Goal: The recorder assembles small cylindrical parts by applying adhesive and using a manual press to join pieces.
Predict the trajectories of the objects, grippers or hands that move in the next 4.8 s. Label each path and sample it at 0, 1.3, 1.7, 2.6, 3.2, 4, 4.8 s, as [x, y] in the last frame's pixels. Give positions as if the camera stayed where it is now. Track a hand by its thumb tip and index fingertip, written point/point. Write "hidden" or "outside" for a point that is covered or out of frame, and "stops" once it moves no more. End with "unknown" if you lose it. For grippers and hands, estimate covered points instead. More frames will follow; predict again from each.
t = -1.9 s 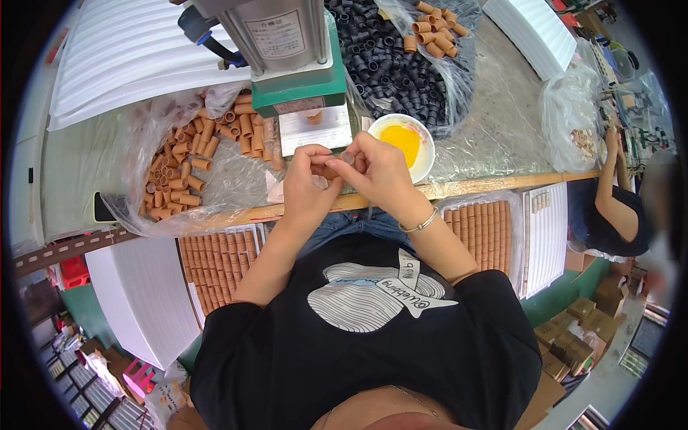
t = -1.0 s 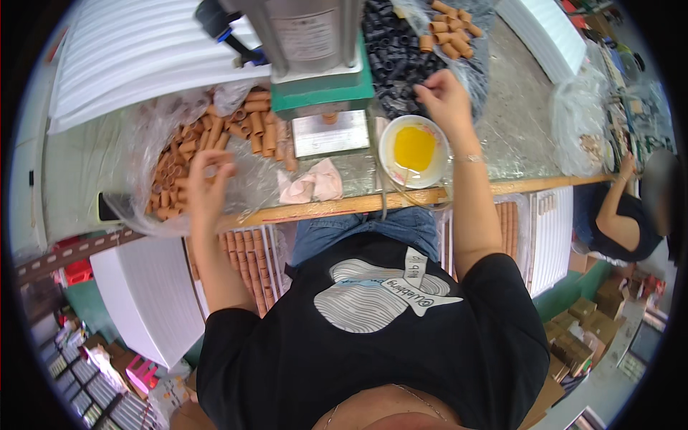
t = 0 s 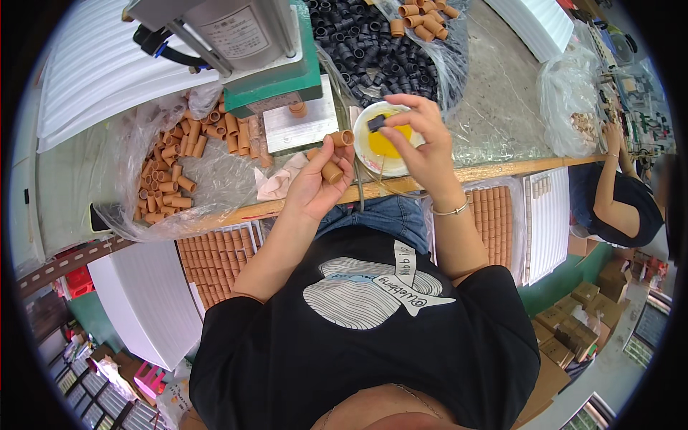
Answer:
brown assembled tube: [328, 170] [299, 163] [271, 118] hidden hidden [294, 190] [324, 178]
brown assembled tube: [298, 109] [298, 109] [295, 129] [291, 170] hidden hidden [321, 157]
brown tube: [341, 139] [313, 149] [310, 108] [295, 111] stops
brown tube: hidden hidden hidden hidden [201, 159] [322, 187] [338, 149]
left hand: [324, 139]/[337, 137] [324, 152]/[307, 138] [287, 111]/[271, 100] [318, 179]/[302, 145] [206, 160]/[194, 156] [321, 203]/[301, 178] [321, 143]/[328, 139]
right hand: [384, 135]/[388, 126] [340, 145]/[335, 133] [310, 115]/[315, 104] [308, 169]/[319, 157] [394, 83]/[397, 80] [386, 85]/[389, 79] [393, 131]/[394, 130]

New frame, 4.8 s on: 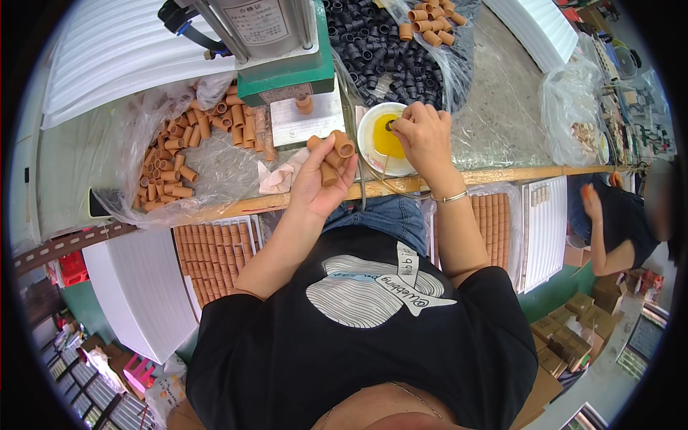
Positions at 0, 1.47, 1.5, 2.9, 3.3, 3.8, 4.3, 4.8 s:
brown assembled tube: [328, 173] [272, 149] [271, 150] [245, 152] hidden hidden hidden hidden
brown assembled tube: [326, 153] [275, 137] [272, 137] [255, 154] hidden hidden hidden hidden
brown tube: [304, 104] [304, 104] [304, 104] [275, 141] [296, 206] hidden hidden hidden
brown tube: [343, 145] [306, 126] [304, 127] [304, 105] stops
black plastic connector: [391, 126] [322, 133] [321, 135] hidden hidden hidden hidden hidden
left hand: [327, 139]/[333, 135] [290, 127]/[276, 122] [290, 127]/[276, 123] [282, 155]/[261, 144] [295, 205]/[279, 200] [232, 314]/[223, 314] [231, 324]/[222, 324] [218, 328]/[217, 329]
right hand: [397, 131]/[399, 130] [337, 150]/[340, 125] [336, 152]/[338, 126] [319, 131]/[324, 92] [296, 189]/[309, 182] [284, 262]/[296, 248] [287, 266]/[288, 253] [288, 269]/[287, 255]

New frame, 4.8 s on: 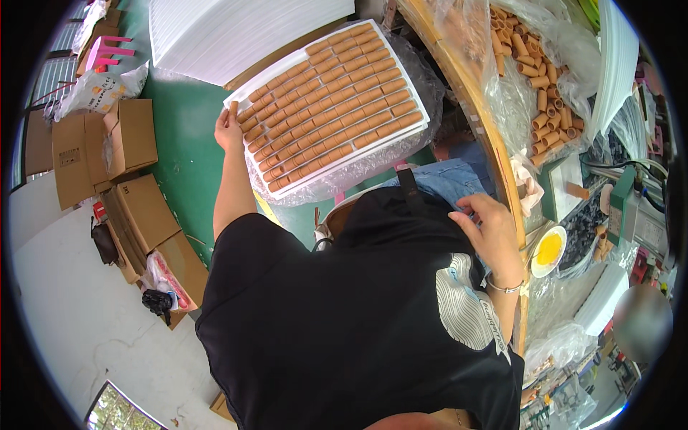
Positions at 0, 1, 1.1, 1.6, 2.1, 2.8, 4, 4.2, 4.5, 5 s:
brown tube: hidden hidden hidden hidden [540, 101] [550, 187] [553, 217] [555, 208] [556, 203] [556, 214]
black plastic connector: hidden hidden hidden hidden hidden hidden [572, 238] [560, 214] [559, 211] hidden
short brown sleeve: [605, 236] [605, 236] [605, 236] [605, 236] [605, 236] [605, 236] [605, 236] [605, 236] [592, 235] [562, 233]
left hand: [231, 112]/[228, 110] [221, 122]/[222, 118] [229, 110]/[228, 108] [541, 105]/[552, 107] [539, 107]/[548, 105] [544, 198]/[556, 189] [548, 226]/[558, 216] [550, 218]/[559, 207] [551, 212]/[560, 202] [553, 220]/[564, 208]
right hand: [455, 216]/[466, 209] [589, 418]/[550, 412] [590, 410]/[552, 407] [567, 413]/[550, 398] [569, 244]/[568, 246] [569, 235]/[567, 237] [567, 244]/[570, 248] [597, 239]/[592, 243] [594, 226]/[592, 235] [550, 229]/[559, 223]

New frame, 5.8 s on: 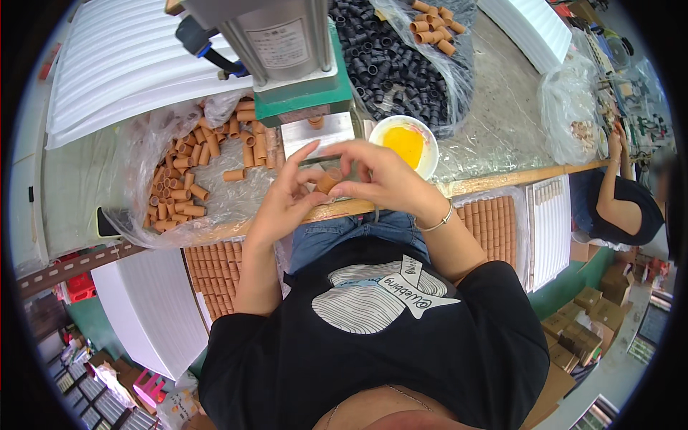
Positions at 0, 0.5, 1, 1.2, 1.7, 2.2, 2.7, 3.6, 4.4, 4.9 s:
brown tube: [328, 183] [331, 165] [250, 180] [224, 186] [321, 161] [333, 158] [306, 159] [298, 127] [315, 177] [318, 174]
brown tube: [316, 121] [316, 121] [316, 121] [316, 121] [316, 121] [316, 121] hidden hidden [332, 168] [331, 163]
brown tube: [233, 175] [233, 175] [236, 177] [249, 171] [352, 151] [357, 148] [333, 142] [326, 120] [316, 121] [316, 121]
black plastic connector: hidden hidden hidden hidden [395, 139] [368, 143] [347, 135] hidden hidden hidden
left hand: [327, 195]/[317, 151] [333, 172]/[321, 151] [239, 185]/[233, 171] [251, 182]/[244, 167] [355, 168]/[349, 149] [362, 161]/[357, 142] [336, 156]/[330, 136] [313, 131]/[299, 121] [343, 180]/[320, 168] [252, 158]/[232, 149]
right hand: [336, 183]/[341, 153] [352, 150]/[361, 142] [400, 94]/[402, 89] [401, 90]/[404, 86] [401, 144]/[403, 141] [381, 147]/[382, 138] [439, 71]/[449, 61] [325, 136]/[331, 111] [334, 172]/[340, 160] [396, 90]/[397, 85]

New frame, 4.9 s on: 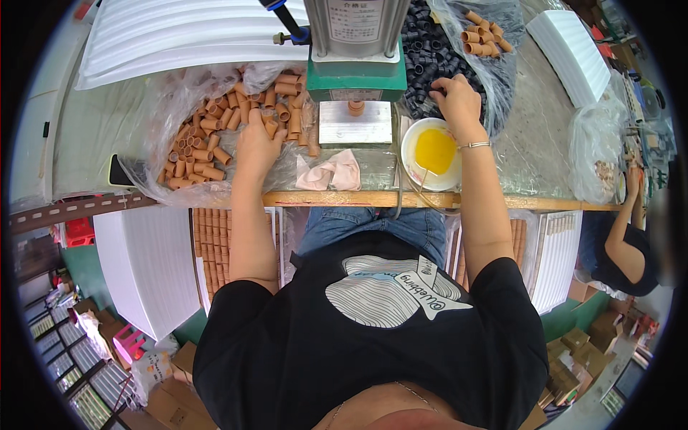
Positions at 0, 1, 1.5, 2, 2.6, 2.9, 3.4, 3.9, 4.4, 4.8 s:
brown tube: [348, 159] [357, 155] [351, 155] [325, 147] [316, 137] [323, 108] [316, 167] hidden hidden hidden
brown tube: [364, 150] [364, 138] [358, 138] [328, 130] [320, 122] [325, 136] [332, 159] hidden hidden hidden
brown tube: [356, 107] [356, 107] [356, 107] [356, 107] [356, 107] [354, 125] [351, 157] [298, 223] hidden hidden
brown tube: [270, 128] [389, 148] [385, 142] [355, 131] [392, 135] [362, 107] [354, 105] stops
black plastic connector: hidden [413, 137] [389, 133] [368, 128] hidden hidden hidden hidden hidden hidden
left hand: [281, 132]/[262, 120] [388, 160]/[373, 135] [381, 156]/[366, 134] [351, 146]/[336, 125] [350, 132]/[334, 113] [344, 113]/[331, 91] [346, 176]/[333, 151] [297, 223]/[289, 214] [209, 267]/[199, 266] [210, 275]/[202, 276]
right hand: [435, 93]/[437, 88] [421, 144]/[426, 140] [455, 84]/[454, 73] [452, 88]/[458, 72] [385, 149]/[386, 130] [360, 117]/[365, 97] [356, 170]/[357, 140] [315, 205]/[334, 201] [308, 203]/[317, 200] [324, 190]/[334, 188]

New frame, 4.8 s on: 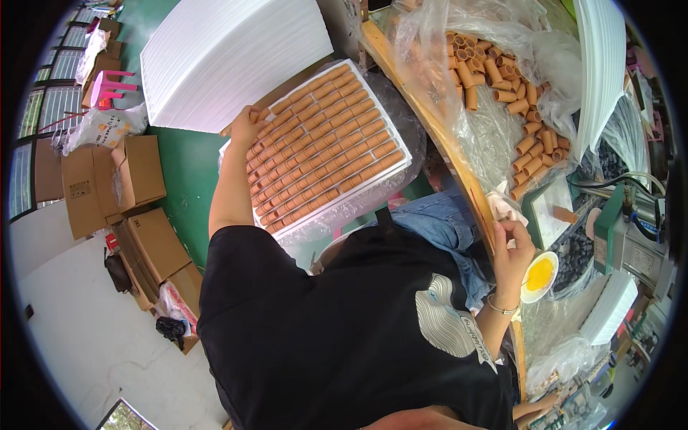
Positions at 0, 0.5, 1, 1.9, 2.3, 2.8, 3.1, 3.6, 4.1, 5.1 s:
brown tube: [564, 215] [564, 215] [564, 215] [441, 206] [233, 154] [236, 143] [232, 146] [232, 146] hidden hidden
white grooved tray: [231, 59] [231, 59] [231, 59] [231, 59] [231, 59] [231, 59] [231, 59] [236, 56] [257, 80] [317, 155]
left hand: [267, 120]/[258, 112] [251, 124]/[245, 122] [232, 133]/[232, 126] [431, 210]/[438, 206] [238, 146]/[236, 146] [228, 145]/[224, 146] [228, 65]/[216, 59] [205, 35]/[199, 34] [262, 141]/[255, 131] [336, 205]/[327, 196]
right hand: [496, 224]/[500, 230] [500, 228]/[503, 233] [546, 232]/[550, 246] [447, 217]/[458, 206] [437, 223]/[452, 202] [429, 232]/[437, 222] [431, 236]/[440, 228] [444, 240]/[454, 232] [454, 250]/[463, 242] [449, 259]/[458, 251]

